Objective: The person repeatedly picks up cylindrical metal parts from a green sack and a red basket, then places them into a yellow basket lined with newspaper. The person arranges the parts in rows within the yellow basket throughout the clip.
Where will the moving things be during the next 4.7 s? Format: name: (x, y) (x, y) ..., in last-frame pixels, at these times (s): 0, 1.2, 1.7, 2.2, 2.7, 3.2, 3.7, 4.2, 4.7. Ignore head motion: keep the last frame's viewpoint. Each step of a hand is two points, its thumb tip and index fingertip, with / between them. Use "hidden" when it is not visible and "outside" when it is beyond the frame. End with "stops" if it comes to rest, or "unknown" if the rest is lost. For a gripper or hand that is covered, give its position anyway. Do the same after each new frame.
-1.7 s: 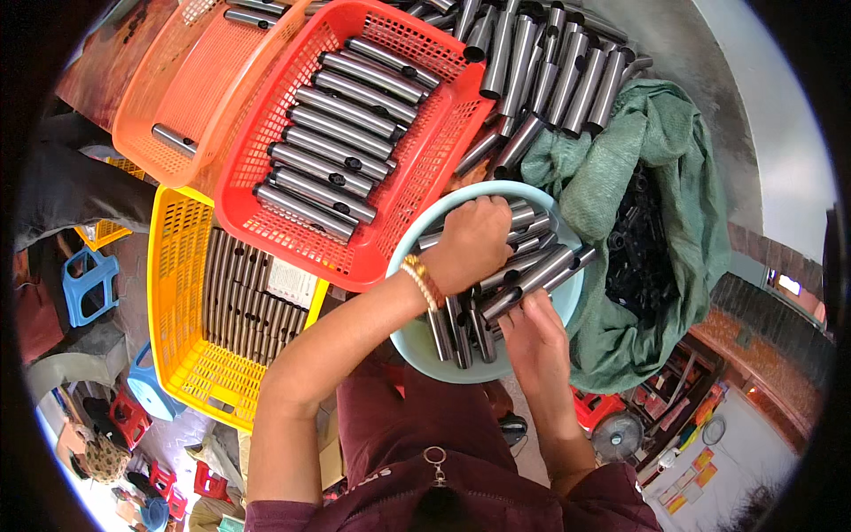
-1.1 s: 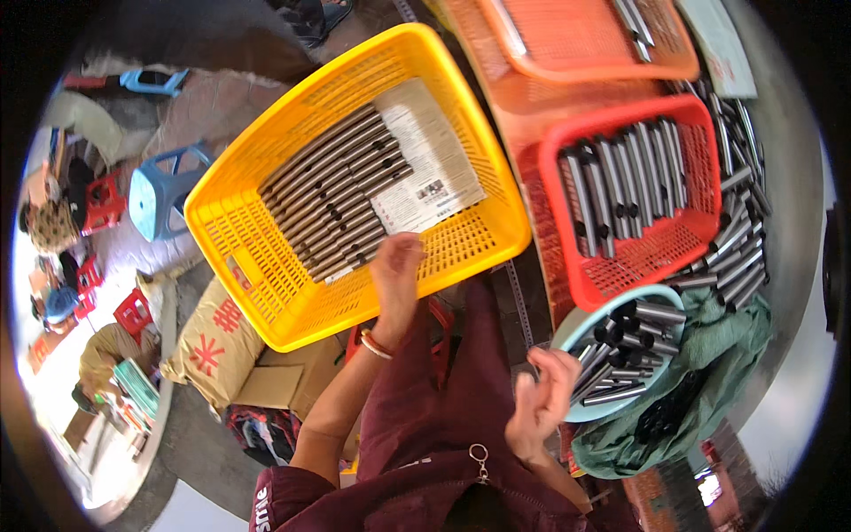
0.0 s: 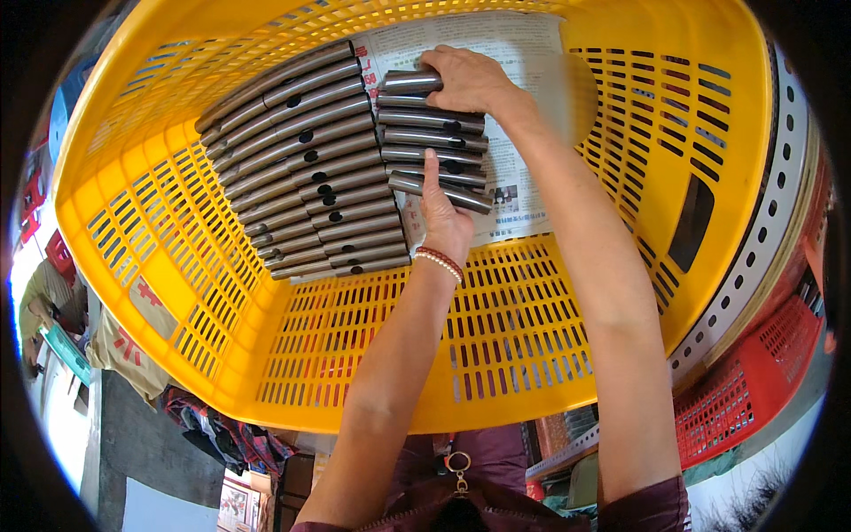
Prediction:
bunch of gray metal tubes: (432, 138) (685, 506) (775, 399) (785, 351) (787, 351) (795, 358) hidden hidden hidden
left hand: (430, 151)/(440, 157) (673, 527)/(671, 417) (785, 406)/(776, 395) (792, 360)/(792, 328) (799, 348)/(802, 302) (800, 356)/(806, 334) (594, 395)/(602, 361) (388, 270)/(359, 248) (386, 218)/(387, 228)
right hand: (435, 97)/(424, 59) outside/(745, 461) (779, 417)/(778, 394) (784, 379)/(777, 368) (778, 401)/(777, 392) (780, 413)/(783, 403) unknown

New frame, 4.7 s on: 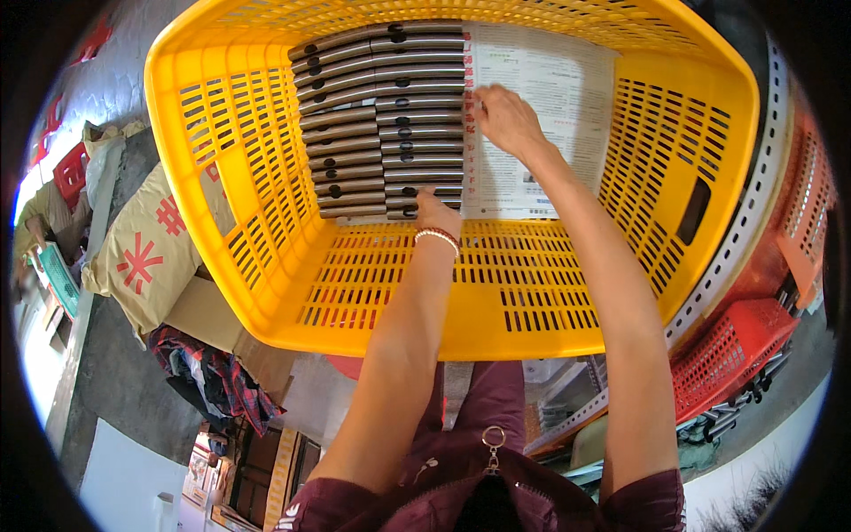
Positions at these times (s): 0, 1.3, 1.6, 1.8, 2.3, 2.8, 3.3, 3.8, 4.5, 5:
bunch of gray metal tubes: (420, 122) (429, 132) (438, 144) (439, 149) (454, 163) (552, 242) (733, 483) (731, 453) (721, 421) (722, 427)
left hand: (438, 181)/(431, 193) (408, 167)/(417, 171) (402, 170)/(415, 164) (399, 169)/(412, 164) (408, 168)/(418, 160) (428, 196)/(439, 176) (748, 438)/(742, 395) (738, 447)/(732, 426) (737, 419)/(749, 391) (748, 417)/(757, 389)
right hand: (475, 110)/(478, 99) (421, 124)/(427, 104) (438, 150)/(436, 129) (439, 156)/(436, 135) (438, 169)/(430, 152) (528, 248)/(502, 161) (726, 492)/(750, 437) (727, 457)/(731, 439) (715, 429)/(707, 421) (696, 452)/(695, 449)

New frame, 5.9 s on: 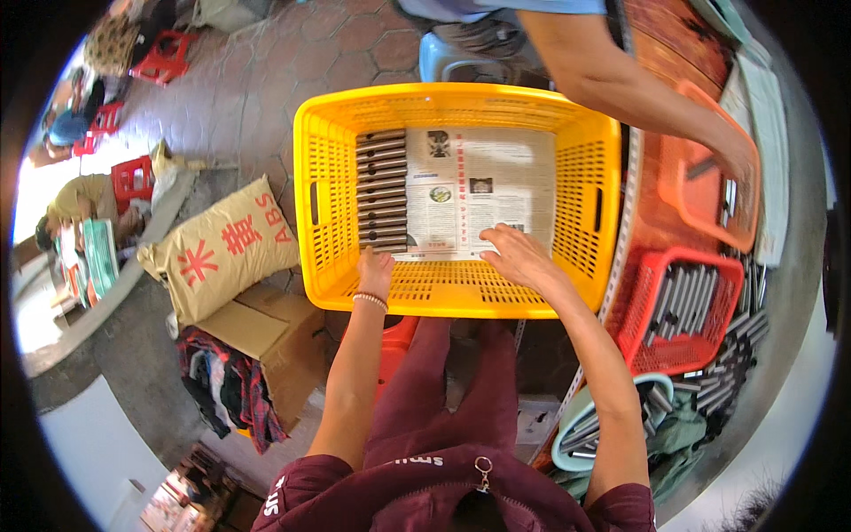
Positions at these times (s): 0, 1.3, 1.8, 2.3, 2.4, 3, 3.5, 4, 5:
bunch of gray metal tubes: (383, 192) (378, 190) (384, 205) (382, 210) (383, 210) (403, 213) (541, 295) (686, 444) (719, 415)
left hand: (367, 245)/(373, 245) (370, 229)/(381, 236) (370, 224)/(379, 228) (366, 219)/(377, 218) (368, 219)/(379, 218) (387, 218)/(396, 218) (496, 278)/(498, 265) (694, 420)/(683, 399) (736, 397)/(744, 364)
right hand: (488, 254)/(490, 239) (373, 163)/(382, 136) (386, 195)/(387, 181) (382, 212)/(380, 205) (381, 214)/(377, 206) (404, 224)/(409, 196) (536, 321)/(562, 273) (689, 456)/(695, 424) (721, 418)/(709, 435)

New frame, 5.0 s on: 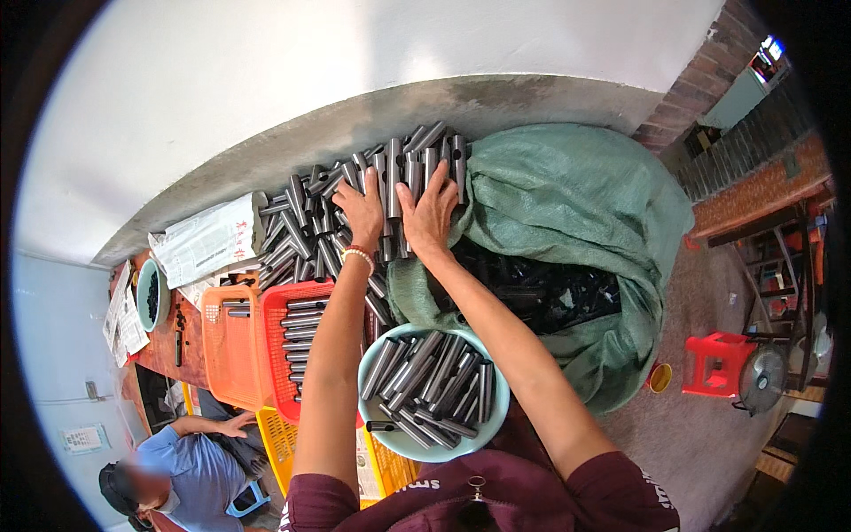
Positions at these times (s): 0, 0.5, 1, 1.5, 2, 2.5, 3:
bunch of gray metal tubes: (406, 184) (401, 191) (402, 201) stops
left hand: (372, 171)/(341, 180) (362, 191)/(347, 192) (345, 209)/(331, 205) (350, 222)/(331, 211) (374, 267)/(349, 242) (376, 273)/(347, 248) (377, 278)/(351, 252)
right hand: (400, 187)/(447, 164) (426, 205)/(457, 184) (450, 238)/(466, 215) (389, 298)/(388, 260) (394, 285)/(385, 257) (441, 327)/(456, 294) unknown

